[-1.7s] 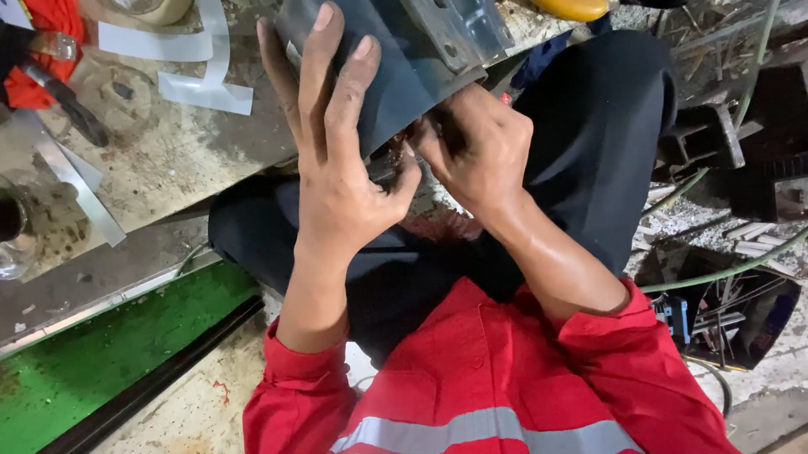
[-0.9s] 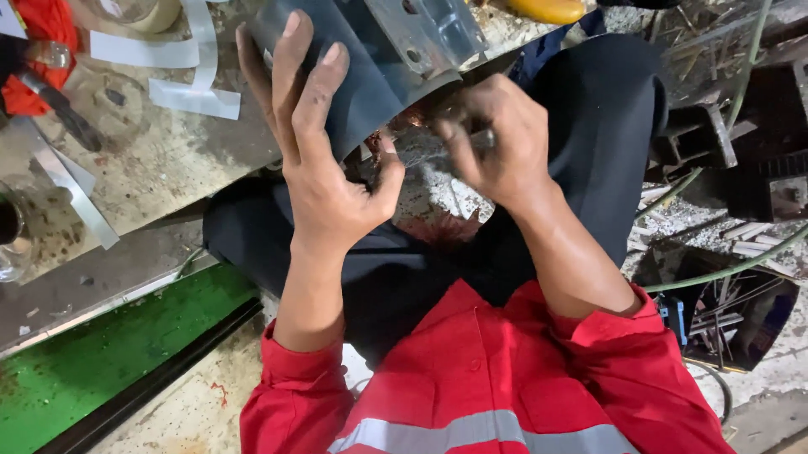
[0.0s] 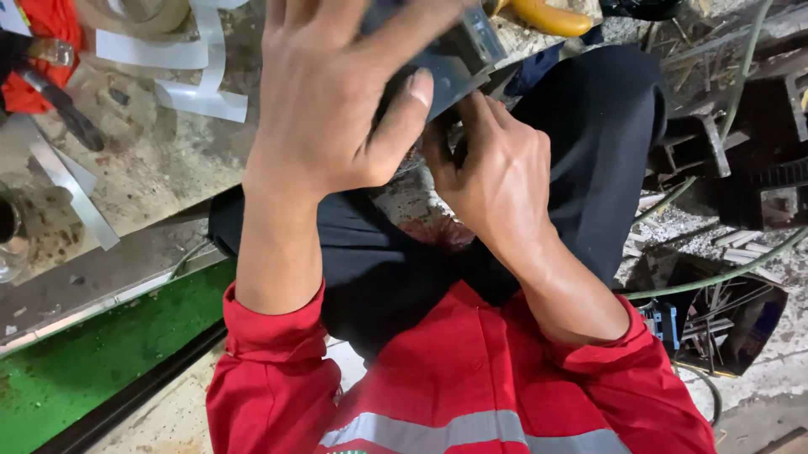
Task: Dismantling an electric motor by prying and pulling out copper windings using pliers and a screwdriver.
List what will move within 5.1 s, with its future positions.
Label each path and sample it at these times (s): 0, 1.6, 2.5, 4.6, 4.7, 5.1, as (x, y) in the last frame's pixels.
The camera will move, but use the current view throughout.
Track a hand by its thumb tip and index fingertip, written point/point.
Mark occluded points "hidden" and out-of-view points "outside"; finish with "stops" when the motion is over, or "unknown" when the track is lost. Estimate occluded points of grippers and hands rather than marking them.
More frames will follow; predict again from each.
blue-grey electric motor housing with copper windings: (410, 57) (396, 71) (406, 70) hidden (411, 66) (412, 63)
left hand: (422, 69)/outside (419, 83)/(414, 7) (408, 102)/outside unknown
right hand: (437, 126)/(457, 129) (412, 143)/(427, 153) (439, 99)/(461, 111) (449, 106)/(436, 156) (440, 105)/(424, 152) (437, 133)/(439, 114)

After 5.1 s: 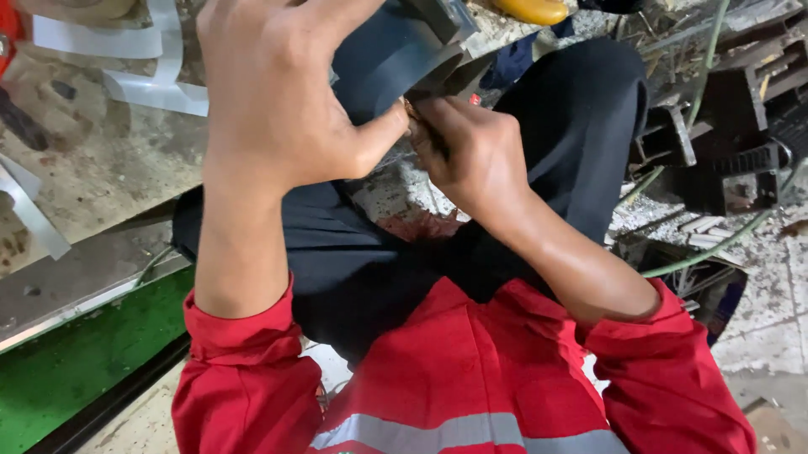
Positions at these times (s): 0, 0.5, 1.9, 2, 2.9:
blue-grey electric motor housing with copper windings: (383, 48) (329, 52) (346, 66) (345, 65) (351, 69)
dark-handled flat screwdriver: (432, 136) hidden hidden hidden (418, 170)
left hand: (405, 77)/outside (337, 80)/(326, 13) (396, 132)/(326, 18) (381, 129)/(317, 18) (374, 132)/(295, 9)
right hand: (412, 124)/(414, 104) (362, 138)/(368, 122) unknown

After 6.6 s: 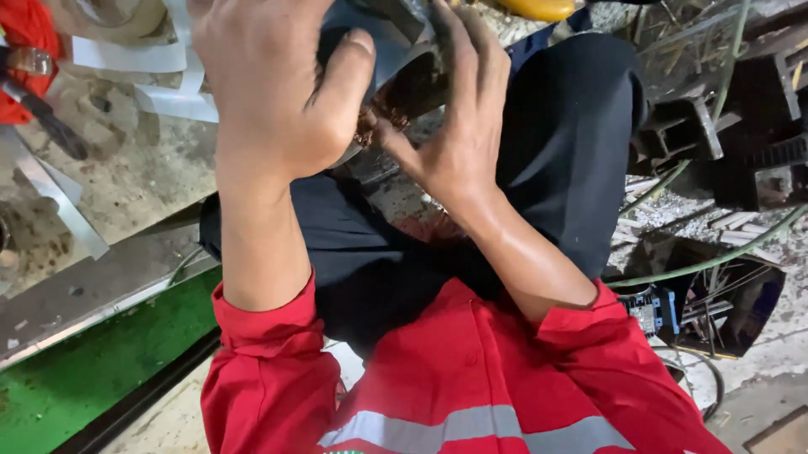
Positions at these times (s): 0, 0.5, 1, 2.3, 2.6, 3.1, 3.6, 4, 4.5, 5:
blue-grey electric motor housing with copper windings: (379, 57) (380, 51) (375, 65) (369, 61) (366, 59) (367, 61) (387, 49) (357, 52) (353, 56) (348, 56)
right hand: (366, 109)/(447, 12) (378, 98)/(423, 22) (389, 113)/(417, 78) (449, 88)/(442, 99) (416, 117)/(414, 108) (374, 169)/(378, 99) (352, 189)/(370, 110) (397, 152)/(389, 124) (367, 114)/(375, 76) (379, 130)/(394, 121)

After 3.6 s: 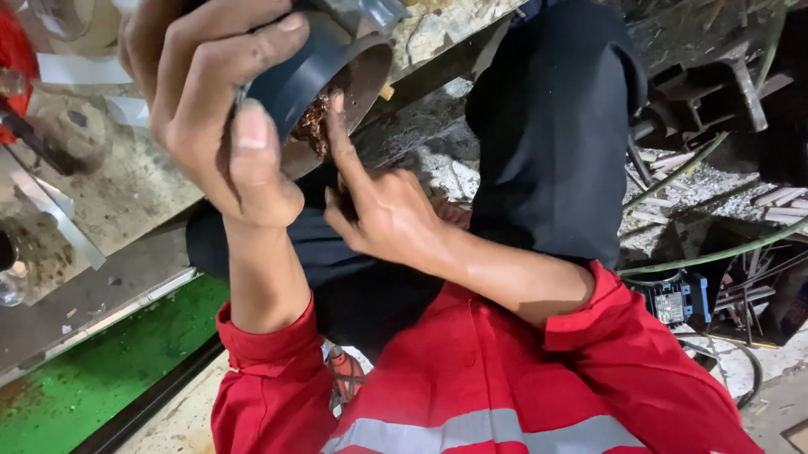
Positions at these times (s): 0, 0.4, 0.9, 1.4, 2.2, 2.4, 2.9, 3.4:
blue-grey electric motor housing with copper windings: (309, 66) (282, 68) (284, 70) (281, 69) (283, 70) (287, 67) (288, 75) (280, 80)
left hand: (249, 123)/(298, 43) (267, 143)/(270, 41) (282, 149)/(266, 32) (293, 120)/(266, 26) (285, 125)/(263, 31) (280, 114)/(264, 33) (246, 148)/(263, 42) (288, 122)/(265, 48)
right hand: (331, 196)/(337, 114) (365, 162)/(355, 131) (325, 124)/(329, 81) (344, 138)/(360, 127) (352, 134)/(352, 138) (346, 152)/(350, 110) (311, 152)/(330, 104) (342, 135)/(347, 110)

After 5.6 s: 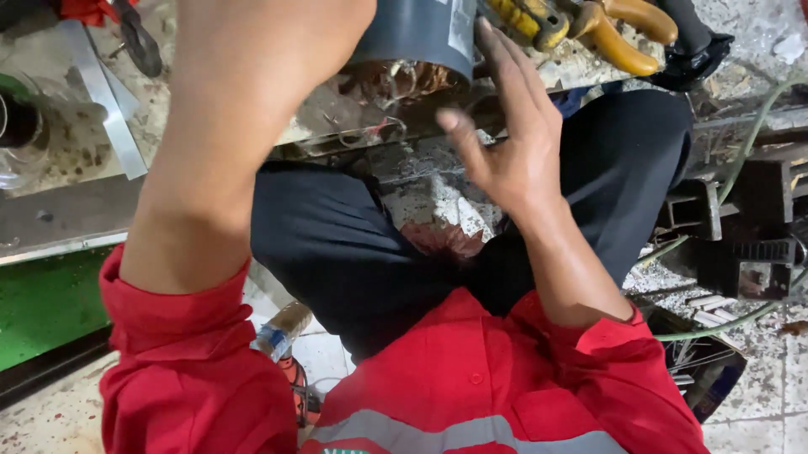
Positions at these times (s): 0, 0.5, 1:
right hand: (448, 108)/(491, 32) (406, 161)/(445, 113) (488, 119)/(487, 108)

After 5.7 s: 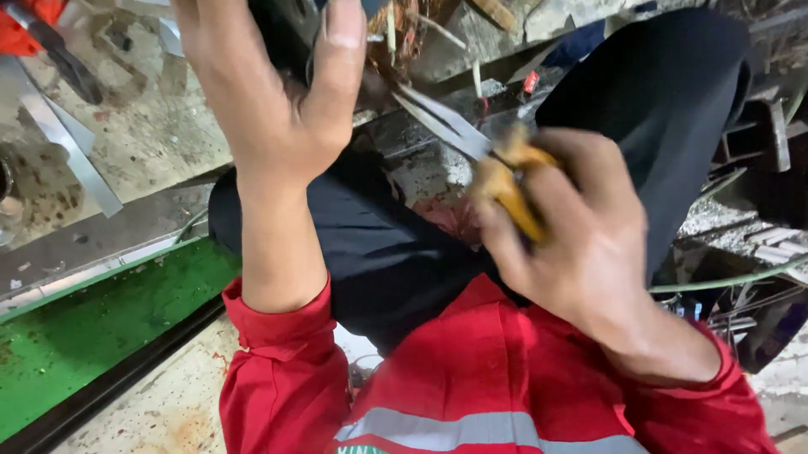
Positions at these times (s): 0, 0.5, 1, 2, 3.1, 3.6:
yellow-handled long-nose pliers: (499, 164) (447, 114) (457, 111) (439, 122) (434, 106) (439, 120)
right hand: (486, 196)/(525, 172) (435, 150)/(488, 117) (446, 143)/(500, 135) (447, 140)/(472, 170) (416, 139)/(463, 117) (466, 87)/(431, 183)

